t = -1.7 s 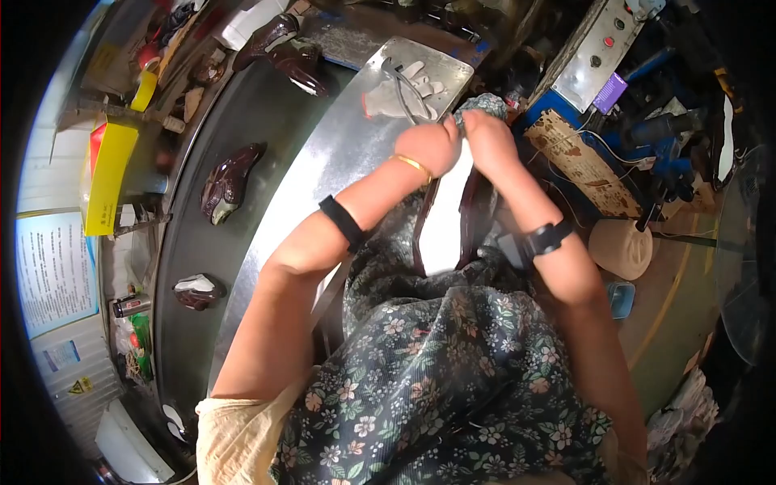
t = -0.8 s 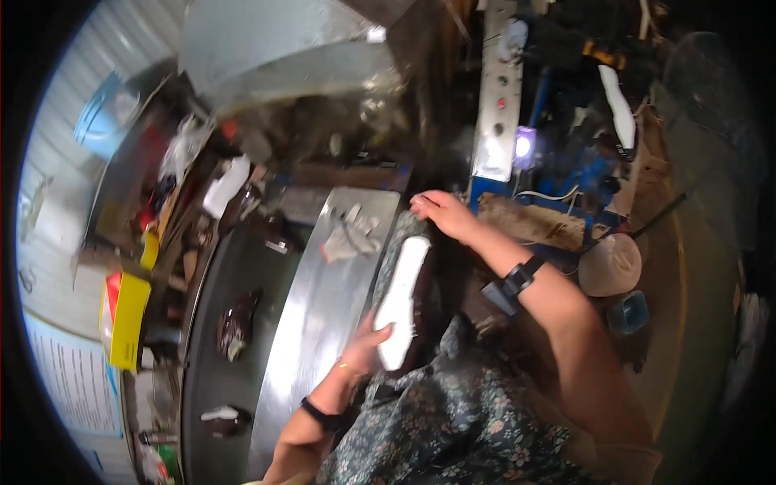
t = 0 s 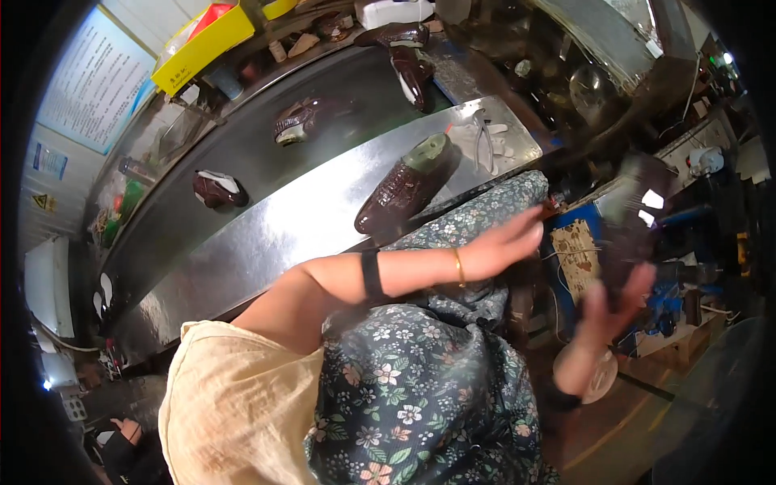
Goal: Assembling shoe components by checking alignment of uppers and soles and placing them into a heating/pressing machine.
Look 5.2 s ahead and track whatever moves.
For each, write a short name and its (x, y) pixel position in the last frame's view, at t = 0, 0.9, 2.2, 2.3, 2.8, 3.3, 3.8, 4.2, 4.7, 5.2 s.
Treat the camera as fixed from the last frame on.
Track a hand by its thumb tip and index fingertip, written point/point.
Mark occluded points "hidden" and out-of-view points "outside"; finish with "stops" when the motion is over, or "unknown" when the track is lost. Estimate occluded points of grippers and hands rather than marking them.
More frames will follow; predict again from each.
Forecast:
brown leather shoe with white insole: (405, 186) (411, 179) (737, 288) (738, 292) (739, 268) (747, 256) (736, 265) stops
brown leather shoe with white insole: (630, 224) (539, 117) (526, 100) stops
brown leather shoe with white insole: (412, 76) (412, 76) (412, 76) (412, 76) (412, 76) (413, 69) (509, 200) (510, 259) (500, 244) (498, 252)
left hand: (536, 243)/(540, 223) (410, 156)/(405, 145) (469, 251)/(474, 248) (467, 250)/(471, 248) (418, 122)/(400, 116) (412, 95)/(404, 97) (459, 178)/(487, 198) (527, 196)/(533, 214) (509, 202)/(512, 172) (505, 225)/(518, 205)
right hand: (596, 282)/(647, 267) (515, 128)/(525, 119) (709, 285)/(722, 279) (711, 288)/(724, 283) (725, 273)/(734, 266) (735, 268)/(743, 258) (525, 190)/(544, 154) (516, 242)/(528, 214) (518, 242)/(514, 236) (517, 240)/(498, 249)

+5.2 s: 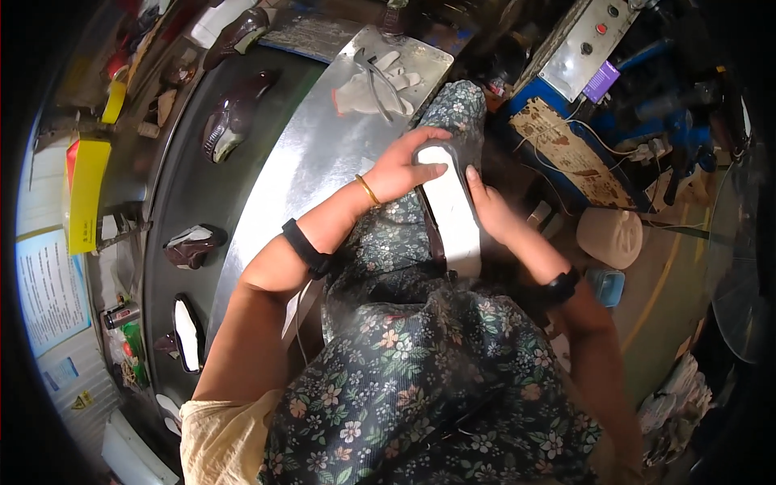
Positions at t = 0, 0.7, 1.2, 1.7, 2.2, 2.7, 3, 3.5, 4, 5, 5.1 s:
brown leather shoe with white insole: (742, 121) (742, 121) (742, 121) (742, 121) (742, 121) (742, 121) (746, 145) (445, 178) (472, 143) (454, 19) (454, 19)
brown leather shoe with white insole: (449, 209) (437, 199) (410, 198) (431, 199) (419, 202) (322, 162) (315, 182) (302, 195) (308, 156) (739, 138) (742, 145)
left hand: (443, 168)/(446, 136) (399, 139)/(414, 150) (394, 165)/(383, 158) (390, 101)/(417, 126) (418, 191)/(399, 157) (332, 222)/(288, 181) (355, 232)/(340, 194) (414, 121)/(436, 114) (329, 171)/(285, 148) (368, 200)/(367, 183) (364, 200)/(364, 186)
right hand: (467, 173)/(452, 188) (450, 170)/(460, 148) (418, 179)/(443, 141) (467, 111)/(448, 131) (432, 94)/(405, 104) (592, 52)/(590, 43) (712, 145)/(731, 134) (523, 248)/(538, 148) (523, 153)/(507, 136) (711, 151)/(732, 130) (724, 152)/(739, 133)

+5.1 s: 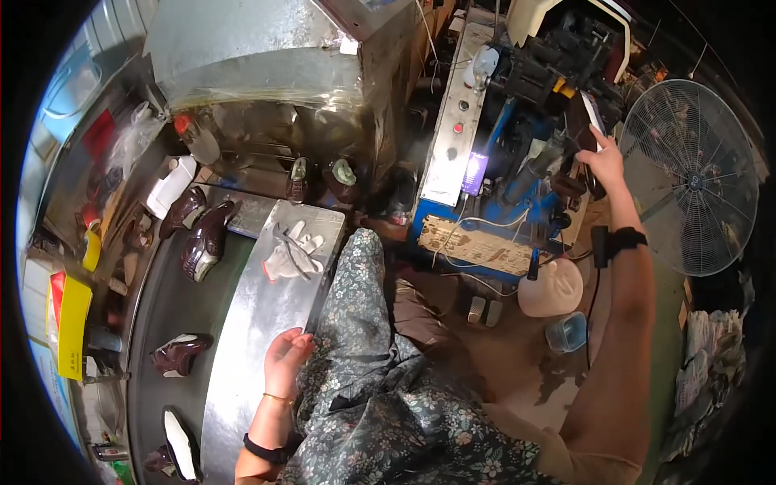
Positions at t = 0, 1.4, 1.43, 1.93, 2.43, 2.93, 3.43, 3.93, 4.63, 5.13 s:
brown leather shoe with white insole: (587, 136) (585, 110) (576, 103) (568, 120) stops
brown leather shoe with white insole: (206, 240) (193, 240) (192, 244) (276, 289) (331, 341) (341, 341) (329, 325) (344, 316) (333, 342) (337, 337)
left hand: (302, 340)/(301, 331) (228, 222)/(219, 200) (227, 227)/(220, 208) (289, 335)/(304, 328) (335, 258)/(359, 265) (345, 285)/(341, 270) (337, 291)/(337, 278) (348, 282)/(339, 269) (323, 300)/(312, 306) (323, 323)/(318, 335)
right hand: (581, 155)/(590, 124) (590, 127)/(588, 108) (584, 124)/(583, 104) (316, 210)/(314, 213) (341, 277)/(340, 264) (371, 304)/(369, 309) (363, 306)/(360, 318) (363, 299)/(373, 298) (337, 321)/(357, 298) (346, 323)/(363, 298)

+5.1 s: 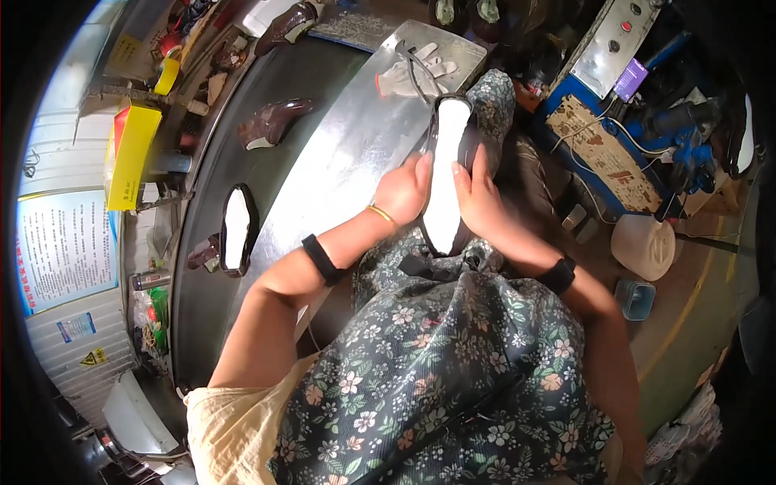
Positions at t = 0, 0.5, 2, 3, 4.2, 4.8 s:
brown leather shoe with white insole: (742, 137) (742, 137) (548, 122) (571, 196) (439, 11) (439, 11)
brown leather shoe with white insole: (446, 176) (451, 181) (356, 143) (356, 143) (583, 21) hidden
left hand: (432, 156)/(418, 170) (464, 118)/(447, 123) (491, 95)/(473, 63) (544, 221)/(562, 136) (441, 138)/(430, 91) (423, 182)/(425, 162)
right hand: (459, 165)/(485, 144) (465, 95)/(468, 106) (547, 191)/(586, 140) (574, 165)/(550, 163) (607, 105)/(619, 59) unknown

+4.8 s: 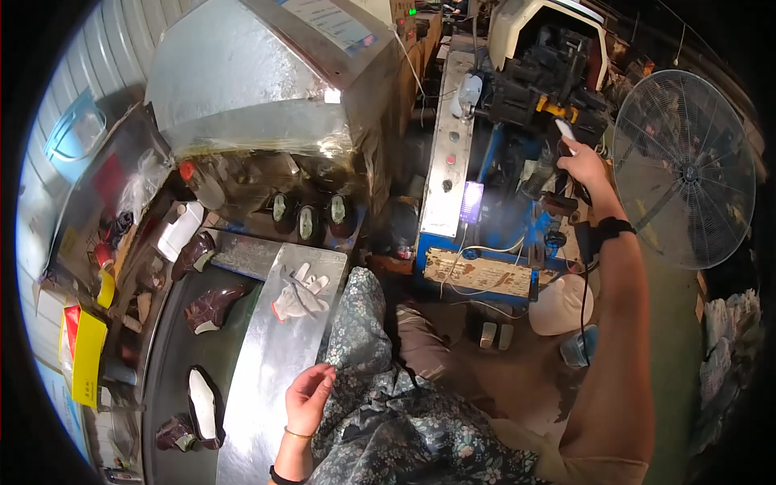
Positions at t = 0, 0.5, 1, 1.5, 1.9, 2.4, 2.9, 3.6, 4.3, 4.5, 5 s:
brown leather shoe with white insole: (566, 139) (562, 141) (555, 119) (560, 130) stops
brown leather shoe with white insole: (213, 308) (213, 308) (213, 308) (200, 299) (266, 340) (351, 385) (356, 368) (361, 366) (337, 369) (338, 364) (352, 366)
left hand: (329, 382)/(326, 367) (353, 379)/(352, 365) (270, 329)/(253, 320) (235, 300)/(236, 287) (292, 382)/(303, 374) (336, 309)/(357, 312) (345, 321)/(333, 308) (353, 328)/(340, 318) (323, 345)/(317, 348) (327, 353)/(314, 347) (317, 302)/(325, 310)
right hand: (562, 162)/(564, 137) (548, 166)/(555, 142) (554, 133)/(557, 117) (440, 260)/(433, 251) (300, 274)/(298, 274) (344, 328)/(342, 315) (377, 350)/(371, 347) (366, 343)/(376, 333) (342, 348)/(351, 322) (343, 351)/(351, 324) (327, 299)/(333, 305)

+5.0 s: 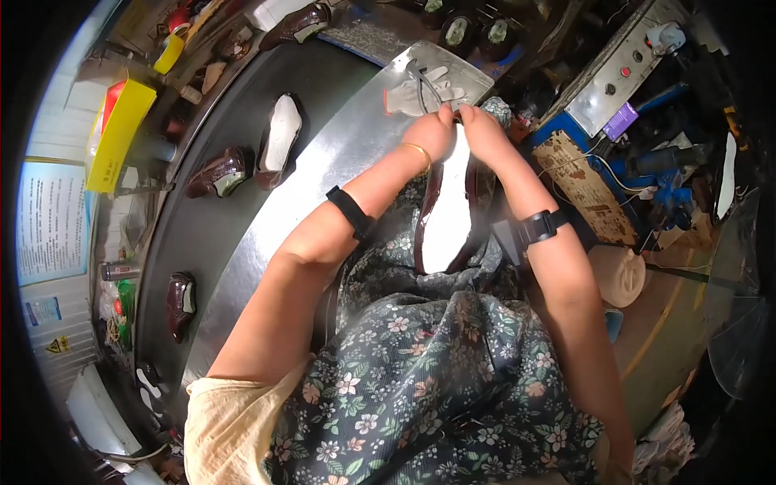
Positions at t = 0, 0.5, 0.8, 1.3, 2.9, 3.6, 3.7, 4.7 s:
brown leather shoe with white insole: (725, 176) (725, 176) (725, 176) (719, 148) (460, 218) (468, 204) (469, 202) (405, 10)
brown leather shoe with white insole: (447, 198) (447, 194) (390, 154) (362, 160) (362, 160) (362, 160) (362, 160) (383, 114)
left hand: (446, 109)/(443, 123) (445, 235)/(421, 181) (384, 185)/(351, 152) (420, 189)/(418, 167) (469, 205)/(444, 176) (453, 257)/(444, 188) (451, 255)/(445, 185) (361, 112)/(372, 98)
right hand: (457, 112)/(455, 122) (479, 90)/(437, 111) (578, 63)/(568, 62) (696, 170)/(718, 155) (461, 147)/(458, 142) (506, 141)/(479, 114) (517, 128)/(484, 114) (405, 128)/(404, 98)

